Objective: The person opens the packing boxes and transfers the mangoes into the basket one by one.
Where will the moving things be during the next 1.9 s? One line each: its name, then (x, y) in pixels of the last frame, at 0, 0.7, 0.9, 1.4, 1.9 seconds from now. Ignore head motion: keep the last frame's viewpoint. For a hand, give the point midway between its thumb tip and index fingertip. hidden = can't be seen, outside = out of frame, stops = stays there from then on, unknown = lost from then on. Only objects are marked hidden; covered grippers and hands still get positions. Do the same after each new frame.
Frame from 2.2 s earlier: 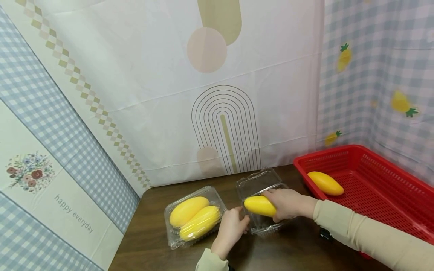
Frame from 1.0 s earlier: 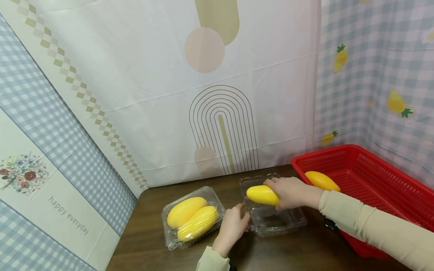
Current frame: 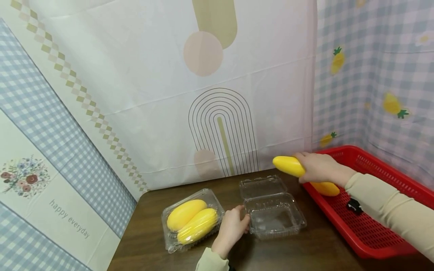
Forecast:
long yellow mango: (296, 168) (327, 153) (334, 153) (349, 157) (354, 163)
right hand: (297, 169) (326, 155) (331, 154) (346, 156) (355, 163)

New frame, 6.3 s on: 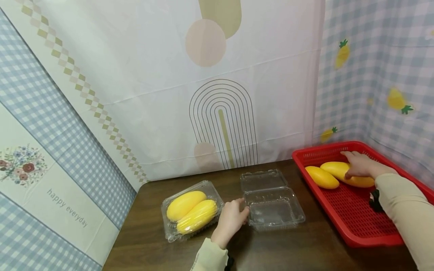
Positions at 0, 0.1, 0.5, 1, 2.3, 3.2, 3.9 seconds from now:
left hand: (247, 203) (248, 203) (251, 201) (256, 200) (249, 192) (213, 183) (177, 194)

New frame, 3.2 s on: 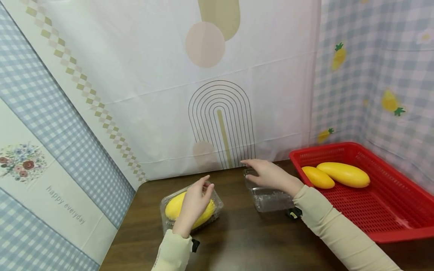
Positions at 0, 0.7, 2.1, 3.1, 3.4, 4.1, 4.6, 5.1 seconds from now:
clear clamshell box with two mangoes: (191, 209) (191, 209) (192, 210) (199, 208) stops
left hand: (213, 180) (178, 190) (169, 203) (178, 196) (180, 195) (181, 196) (180, 198) (193, 205)
right hand: (245, 169) (235, 180) (219, 208) (226, 221) (226, 222) (229, 224) stops

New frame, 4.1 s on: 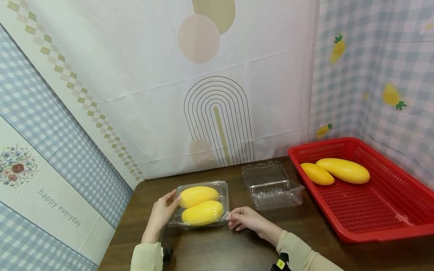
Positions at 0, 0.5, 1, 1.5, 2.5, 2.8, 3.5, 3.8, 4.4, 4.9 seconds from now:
left hand: (180, 194) (179, 196) (193, 202) (214, 211) (219, 215) stops

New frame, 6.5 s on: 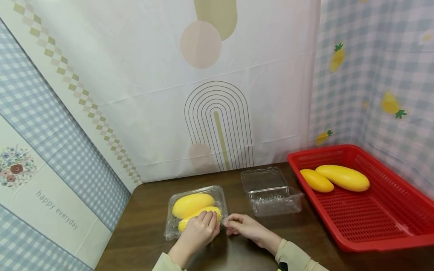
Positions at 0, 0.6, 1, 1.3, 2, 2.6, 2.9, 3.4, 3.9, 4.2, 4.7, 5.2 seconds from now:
left hand: (217, 217) (217, 218) (218, 217) (216, 216) (192, 219) (171, 206) (168, 201) (167, 192) (172, 192) (175, 193) stops

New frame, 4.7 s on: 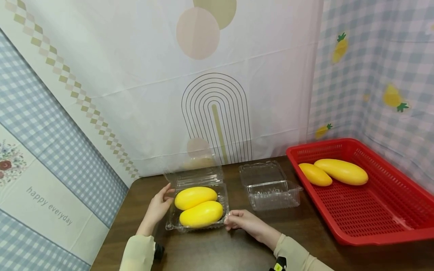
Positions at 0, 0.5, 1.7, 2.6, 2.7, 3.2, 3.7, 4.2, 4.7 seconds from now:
left hand: (173, 190) (174, 191) (177, 194) (174, 199) (173, 200) (174, 203) (176, 204) (176, 206) (177, 209)
right hand: (227, 222) (227, 222) (227, 227) (228, 230) (228, 230) (229, 230) (232, 233) (229, 224) (219, 218)

